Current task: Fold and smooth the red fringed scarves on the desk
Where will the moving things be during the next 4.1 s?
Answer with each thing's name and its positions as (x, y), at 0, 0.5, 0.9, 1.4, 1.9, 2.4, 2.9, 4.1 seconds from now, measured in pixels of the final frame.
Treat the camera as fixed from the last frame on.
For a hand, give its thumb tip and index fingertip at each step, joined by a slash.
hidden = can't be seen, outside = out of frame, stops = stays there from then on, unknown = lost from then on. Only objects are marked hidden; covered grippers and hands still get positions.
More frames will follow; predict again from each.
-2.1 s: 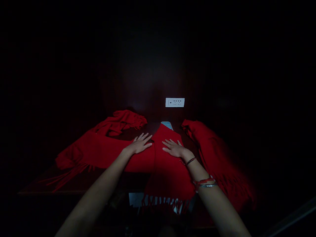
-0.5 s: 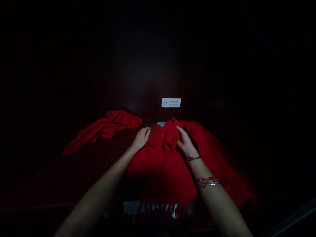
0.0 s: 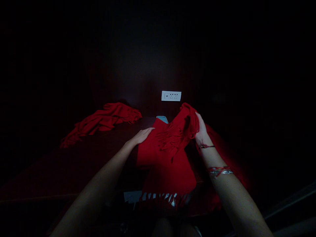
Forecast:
red fringed scarf: (167, 149) (173, 150) (172, 153) (171, 152) stops
left hand: (151, 128)/(155, 129) (155, 133)/(157, 129) (155, 136)/(157, 130) (153, 136)/(155, 130) (154, 135)/(156, 130) (150, 137)/(151, 135) (155, 138)/(156, 134) (154, 138)/(151, 140)
right hand: (194, 111)/(184, 107) (217, 112)/(219, 109) (176, 133)/(174, 129) (180, 131)/(180, 133) (175, 137)/(173, 133) (176, 165)/(169, 157) (176, 164)/(174, 163) (177, 159)/(178, 156)

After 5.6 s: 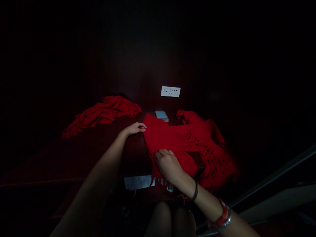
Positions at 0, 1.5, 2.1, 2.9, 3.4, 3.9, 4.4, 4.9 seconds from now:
left hand: (146, 131)/(147, 130) (169, 128)/(168, 128) (162, 137)/(163, 127) (149, 119)/(148, 121) (149, 117)/(150, 114) (149, 116)/(150, 113) (143, 126)/(144, 122) (154, 122)/(156, 120)
right hand: (156, 160)/(155, 160) (186, 159)/(181, 154) (176, 149)/(172, 139) (153, 147)/(148, 140) (154, 149)/(148, 141) unknown

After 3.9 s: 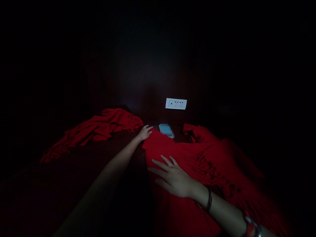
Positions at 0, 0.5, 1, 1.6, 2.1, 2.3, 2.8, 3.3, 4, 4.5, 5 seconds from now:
red fringed scarf: (173, 165) (172, 167) (173, 166) (173, 162) (174, 166) (178, 170) (172, 173) (175, 173) (177, 170) (178, 177) (178, 177)
left hand: (151, 132)/(153, 127) (144, 144)/(146, 138) (157, 139)/(159, 135) unknown

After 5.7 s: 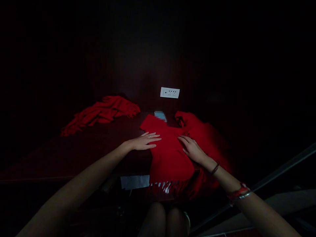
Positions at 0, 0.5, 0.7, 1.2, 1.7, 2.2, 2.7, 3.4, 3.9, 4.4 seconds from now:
left hand: (156, 147)/(161, 140) (153, 146)/(160, 140) (152, 146)/(158, 141) (166, 144)/(164, 132) unknown
right hand: (184, 147)/(178, 139) (186, 142)/(180, 138) (191, 142)/(185, 139) (169, 132)/(167, 130) (165, 136)/(167, 130) (162, 136)/(166, 131) (162, 136)/(166, 130) (164, 134)/(168, 132) (174, 135)/(178, 133) (226, 108)/(221, 105)

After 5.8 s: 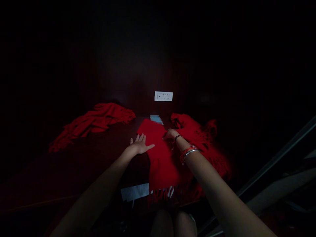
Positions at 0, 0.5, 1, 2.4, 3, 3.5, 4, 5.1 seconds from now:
red fringed scarf: (165, 153) (168, 151) (177, 143) (166, 133) (151, 141) (150, 145) (155, 148) (159, 152)
left hand: (155, 144)/(145, 136) (156, 142)/(146, 135) (156, 137)/(147, 129) (144, 122)/(143, 118) (89, 116)/(92, 111) (132, 147)/(131, 145) (157, 160)/(154, 151) (173, 149)/(177, 143)

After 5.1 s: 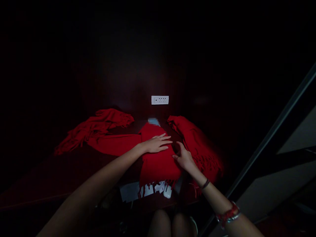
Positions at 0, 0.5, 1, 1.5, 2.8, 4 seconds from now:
red fringed scarf: (154, 153) (155, 152) (156, 153) (157, 152) (154, 150) (151, 145)
left hand: (167, 149)/(172, 143) (165, 135)/(166, 135) (164, 132)/(162, 132) (157, 126)/(157, 127) (153, 130)/(154, 129) (147, 121)/(149, 119)
right hand: (174, 156)/(176, 142) (177, 160)/(176, 148) (177, 157)/(174, 144) (179, 155)/(176, 144) (165, 150)/(164, 145) (153, 153)/(149, 147)

